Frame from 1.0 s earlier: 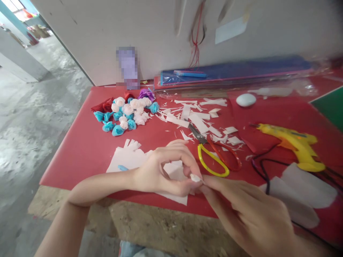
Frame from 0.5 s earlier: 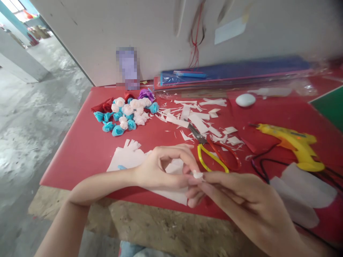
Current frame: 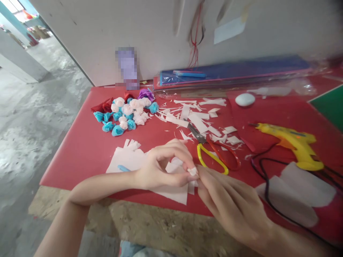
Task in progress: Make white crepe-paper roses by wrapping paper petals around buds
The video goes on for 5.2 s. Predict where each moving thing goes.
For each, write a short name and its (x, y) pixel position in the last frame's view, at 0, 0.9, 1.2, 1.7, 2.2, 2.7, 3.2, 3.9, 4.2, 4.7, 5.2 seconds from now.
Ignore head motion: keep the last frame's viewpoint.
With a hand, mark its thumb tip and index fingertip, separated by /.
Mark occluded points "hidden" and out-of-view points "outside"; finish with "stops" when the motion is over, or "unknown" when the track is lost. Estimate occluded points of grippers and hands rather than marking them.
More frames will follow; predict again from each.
white crepe-paper rose bud: (193, 171) (194, 165) (195, 163) (195, 166) (193, 165) (194, 161) hidden hidden hidden hidden hidden
left hand: (197, 178)/(192, 176) (200, 171)/(195, 173) (196, 161)/(197, 167) (194, 162)/(194, 168) (192, 160)/(195, 168) (192, 163)/(193, 153) (165, 143)/(167, 143) (148, 155)/(152, 154) (149, 155)/(152, 154) (150, 156)/(151, 158) (151, 153)/(152, 155)
right hand: (203, 179)/(191, 170) (199, 169)/(190, 178) (197, 167)/(192, 179) (198, 169)/(190, 179) (198, 167)/(192, 181) (196, 167)/(188, 175) (180, 175)/(180, 187) (182, 190)/(172, 198) (181, 188)/(174, 197) (180, 189)/(173, 196) (178, 188)/(171, 195)

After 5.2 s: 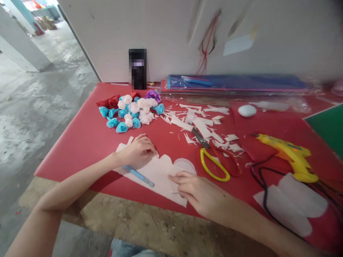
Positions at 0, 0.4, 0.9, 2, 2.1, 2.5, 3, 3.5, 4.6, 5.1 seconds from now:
white crepe-paper rose bud: hidden hidden hidden hidden (192, 169) (229, 166) (224, 170) (219, 165) (216, 170) (218, 164)
white crepe-paper petal: (155, 155) (154, 151) (154, 151) (158, 150) (174, 159) (211, 159) (210, 164) (205, 160) (201, 162) (204, 159)
left hand: (154, 153)/(155, 155) (152, 146)/(152, 149) (152, 146)/(153, 149) (156, 145)/(156, 147) (168, 151)/(168, 153) (213, 159)/(214, 150) (216, 166)/(225, 164) (218, 169)/(223, 169) (213, 172)/(219, 177) (217, 167)/(222, 169)
right hand: (180, 190)/(171, 197) (180, 191)/(173, 199) (179, 190)/(171, 197) (183, 179)/(173, 185) (197, 174)/(185, 176) (226, 171)/(218, 177) (232, 175)/(218, 175) (221, 169)/(215, 182) (208, 172)/(207, 190) (218, 165)/(208, 178)

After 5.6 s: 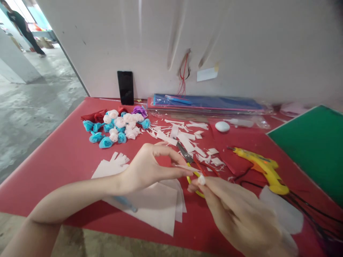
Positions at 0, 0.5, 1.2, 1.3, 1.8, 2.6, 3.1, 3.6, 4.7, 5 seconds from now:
white crepe-paper rose bud: (202, 180) (197, 171) (197, 172) (197, 172) (195, 175) (203, 178) (200, 179) (199, 182) (195, 179) (195, 179)
white crepe-paper petal: (186, 168) (189, 170) (192, 172) (192, 172) (199, 176) (198, 182) (199, 185) (199, 188) (197, 184) (198, 184)
left hand: (194, 174)/(187, 174) (193, 174)/(199, 173) (194, 179)/(201, 178) (195, 179)/(202, 178) (197, 179)/(201, 181) (189, 181)/(211, 189) (194, 187)/(207, 191) (195, 189)/(205, 193) (194, 187)/(194, 188) (195, 184)/(191, 184)
right hand: (205, 181)/(191, 187) (206, 177)/(193, 179) (203, 177)/(194, 179) (202, 178)/(192, 181) (197, 176)/(190, 173) (200, 186)/(198, 190) (197, 185)/(194, 189) (194, 189)/(195, 199) (189, 185)/(188, 187) (191, 186)/(189, 193)

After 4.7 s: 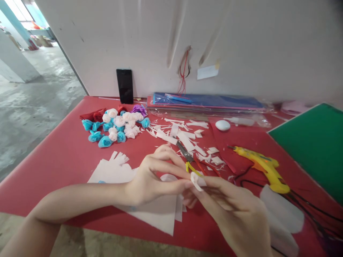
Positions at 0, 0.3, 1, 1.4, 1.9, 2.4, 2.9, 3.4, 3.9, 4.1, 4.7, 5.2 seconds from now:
white crepe-paper rose bud: (196, 178) (195, 178) (196, 181) (196, 184) (195, 186) (195, 188) (197, 188) (196, 187) (194, 194) (195, 191) (196, 187) (198, 189)
white crepe-paper petal: (198, 183) (198, 183) (199, 185) (198, 186) (197, 189) (197, 190) (199, 189) (197, 189) (195, 196) (196, 193) (199, 189) (201, 191)
left hand: (194, 186)/(194, 188) (196, 184)/(191, 184) (198, 185)/(193, 179) (184, 177)/(186, 185) (179, 177)/(179, 187) (183, 177)/(184, 185) (188, 185)/(188, 184) (183, 180)/(185, 186) (179, 183)/(177, 198) (183, 184)/(180, 188) (196, 188)/(183, 192) (199, 190)/(191, 199)
right hand: (189, 185)/(188, 186) (191, 186)/(189, 193) (192, 187)/(190, 193) (192, 187)/(194, 197) (188, 194)/(200, 203) (189, 194)/(199, 203) (189, 196)/(201, 204) (190, 197)/(199, 201) (194, 204)/(200, 211) (189, 201)/(197, 210) (203, 192)/(191, 190) (191, 194)/(194, 206)

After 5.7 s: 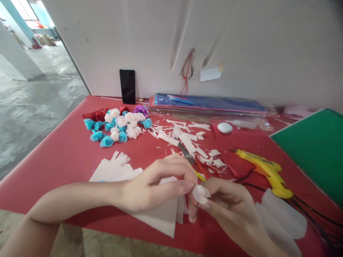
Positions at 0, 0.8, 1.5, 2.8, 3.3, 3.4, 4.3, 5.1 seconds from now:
white crepe-paper rose bud: (200, 193) (199, 197) (197, 191) (189, 190) (187, 195) (187, 196) (189, 188) (194, 184)
white crepe-paper petal: (202, 196) (202, 199) (200, 193) (194, 194) (192, 200) (192, 201) hidden hidden
left hand: (195, 183)/(188, 203) (198, 188)/(190, 201) (199, 202)/(200, 193) (191, 197)/(193, 197) (189, 204)/(192, 203) (191, 204)/(192, 204) (199, 195)/(188, 194) (198, 196)/(192, 191)
right hand: (193, 201)/(199, 206) (195, 200)/(192, 201) (192, 192)/(197, 207) (196, 199)/(191, 205) (193, 204)/(195, 223) (190, 206)/(197, 224) (199, 204)/(188, 195) (195, 189)/(184, 204)

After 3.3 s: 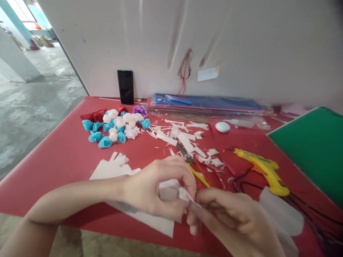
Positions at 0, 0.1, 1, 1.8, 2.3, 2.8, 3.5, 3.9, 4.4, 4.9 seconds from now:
white crepe-paper rose bud: (184, 194) (185, 195) (186, 187) (191, 183) (190, 186) (196, 186) (199, 185) (200, 186) (195, 198) (198, 199)
left hand: (186, 204)/(189, 202) (188, 203)/(189, 203) (195, 194)/(185, 194) (195, 195)/(189, 191) (196, 194)/(188, 193) (201, 195)/(189, 190) (197, 184)/(197, 186) (197, 185)/(196, 187) (191, 176)/(207, 192) (187, 176)/(205, 203)
right hand: (190, 203)/(193, 222) (187, 205)/(194, 223) (196, 204)/(185, 194) (192, 188)/(181, 203) (192, 192)/(180, 196) (187, 191)/(179, 208) (198, 194)/(202, 215) (198, 194)/(203, 213) (191, 202)/(191, 219) (192, 203)/(194, 227)

